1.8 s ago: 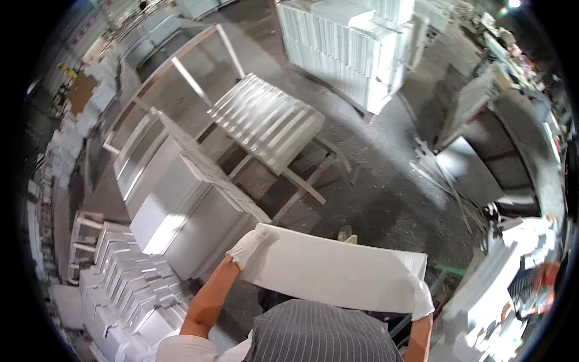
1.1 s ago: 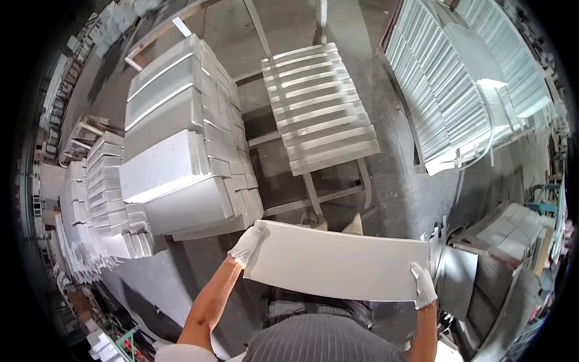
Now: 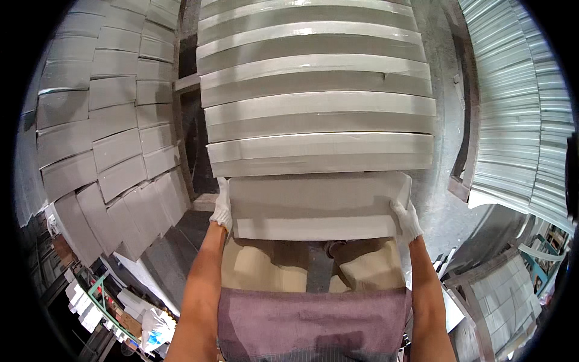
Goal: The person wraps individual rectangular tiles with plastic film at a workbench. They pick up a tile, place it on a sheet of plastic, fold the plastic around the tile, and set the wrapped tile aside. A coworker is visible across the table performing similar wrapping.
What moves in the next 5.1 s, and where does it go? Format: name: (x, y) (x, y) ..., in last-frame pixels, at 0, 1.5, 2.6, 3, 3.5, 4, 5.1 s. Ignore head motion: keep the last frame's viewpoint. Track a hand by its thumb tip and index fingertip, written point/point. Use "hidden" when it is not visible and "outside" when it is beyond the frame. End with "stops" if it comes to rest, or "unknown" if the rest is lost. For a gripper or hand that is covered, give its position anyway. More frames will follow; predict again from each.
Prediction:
wrapped bundle of white tiles: (317, 206) (316, 188) outside hidden hidden hidden hidden
left hand: (218, 178)/(236, 179) (237, 193)/(248, 192) outside outside outside/(183, 356) (137, 352)/(141, 349) (138, 333)/(141, 329)
right hand: (393, 201)/(394, 193) (363, 212)/(370, 200) outside outside (128, 345)/(131, 336) (114, 350)/(117, 348) (108, 319)/(108, 316)

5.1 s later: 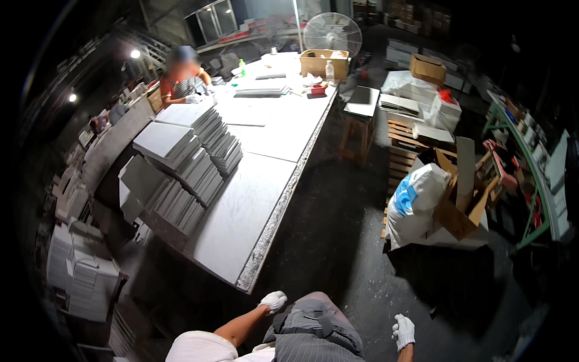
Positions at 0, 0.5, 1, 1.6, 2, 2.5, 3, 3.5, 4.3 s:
white marble tile: (185, 113) (185, 113) (185, 113) (185, 113) (185, 113) (185, 113) (181, 122) (195, 110) (253, 88)
left hand: (286, 299)/(286, 299) (314, 235)/(312, 238) (331, 178)/(328, 185) (325, 116)/(319, 121) (312, 62)/(309, 65) (254, 89)/(252, 90) (188, 127)/(180, 136) (205, 104)/(197, 105) (255, 87)/(249, 97)
right hand: (398, 316)/(394, 319) (369, 231)/(366, 233) (371, 178)/(370, 182) (339, 128)/(338, 131) (319, 120)/(318, 126) (295, 118)/(297, 124) (236, 109)/(232, 121) (202, 99)/(198, 109) (277, 95)/(271, 95)

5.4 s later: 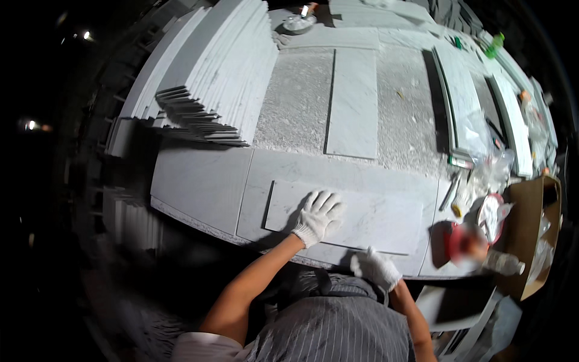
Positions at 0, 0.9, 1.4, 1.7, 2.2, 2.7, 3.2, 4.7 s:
white marble tile: (462, 100) (462, 100) (462, 100) (462, 100) (462, 100) (450, 100) (455, 106) (459, 106)
clear plastic film sheet: (486, 156) (486, 156) (486, 156) (486, 156) (493, 158) (490, 148) (491, 149) (470, 129)
left hand: (337, 225)/(342, 205) (316, 215)/(317, 195) (355, 225)/(357, 205) (398, 233)/(405, 214) (426, 186)/(426, 177) (428, 114)/(415, 110) (445, 116)/(433, 120) (456, 158)/(440, 127)
right hand: (371, 248)/(360, 250) (370, 231)/(375, 220) (391, 228)/(396, 208) (439, 165)/(444, 145) (476, 143)/(480, 138) (460, 142)/(462, 140) (475, 128)/(475, 125) (483, 105)/(470, 105)

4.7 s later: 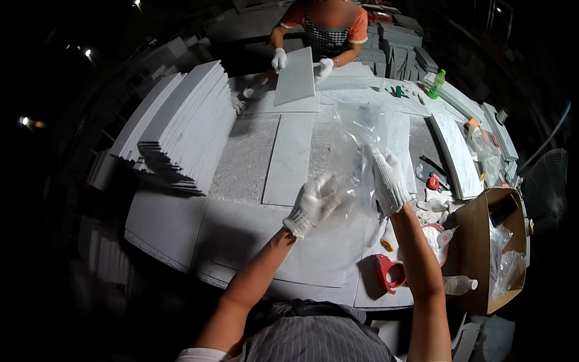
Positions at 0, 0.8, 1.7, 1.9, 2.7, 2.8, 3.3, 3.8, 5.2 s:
clear plastic film sheet: (355, 167) (262, 213) (244, 244) (254, 247) (242, 242) (245, 241) (246, 238) (240, 234) (213, 240)
left hand: (343, 193)/(331, 171) (222, 212)/(227, 202) (191, 206)/(200, 195) (190, 204)/(194, 193) (193, 198)/(198, 190) (196, 199)/(200, 190) (174, 209)/(169, 202) (257, 228)/(258, 229) (241, 215)/(247, 215)
right hand: (374, 145)/(366, 148) (320, 227)/(316, 226) (322, 247)/(314, 231) (329, 239)/(320, 240) (328, 230)/(321, 236) (337, 224)/(329, 236) (327, 221)/(324, 221) (284, 221)/(276, 231) (275, 216)/(273, 219)

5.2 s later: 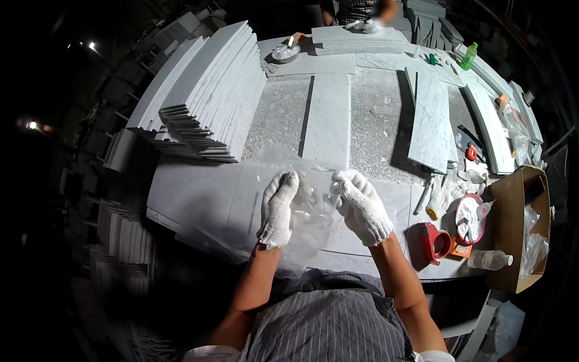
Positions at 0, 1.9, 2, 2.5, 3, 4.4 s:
clear plastic film sheet: (271, 208) (279, 171) (282, 179) (273, 188) (271, 198) (281, 174)
left hand: (296, 177)/(303, 177) (369, 202)/(356, 165) (376, 210)/(363, 170) (329, 194)/(329, 179) (312, 184)/(311, 182) (277, 202)/(278, 194)
right hand: (343, 177)/(337, 181) (333, 186)/(328, 157) (340, 182)/(336, 154) (347, 172)/(329, 166) (334, 178)/(331, 187) (357, 150)/(352, 156)

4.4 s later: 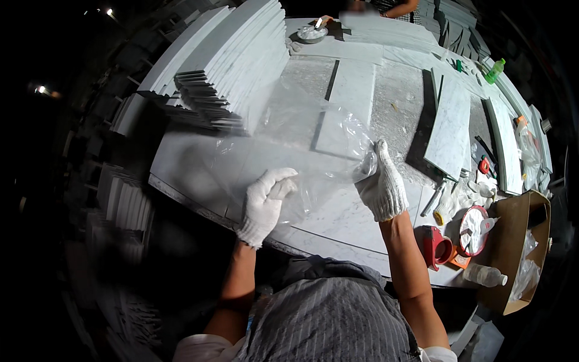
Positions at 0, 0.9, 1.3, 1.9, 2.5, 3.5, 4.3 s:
clear plastic film sheet: (299, 154) (264, 170) (250, 184) (292, 183) (332, 205) (338, 226) (331, 224)
left hand: (290, 183)/(293, 174) (300, 154)/(303, 156) (326, 171)/(332, 170) (317, 182)/(313, 163) (336, 214)/(337, 203) (368, 242)/(376, 231) (290, 202)/(282, 187)
right hand: (380, 141)/(373, 146) (344, 180)/(356, 148) (320, 197)/(324, 172) (372, 173)/(364, 174) (381, 215)/(385, 213) (346, 272)/(342, 277) (373, 247)/(384, 235)

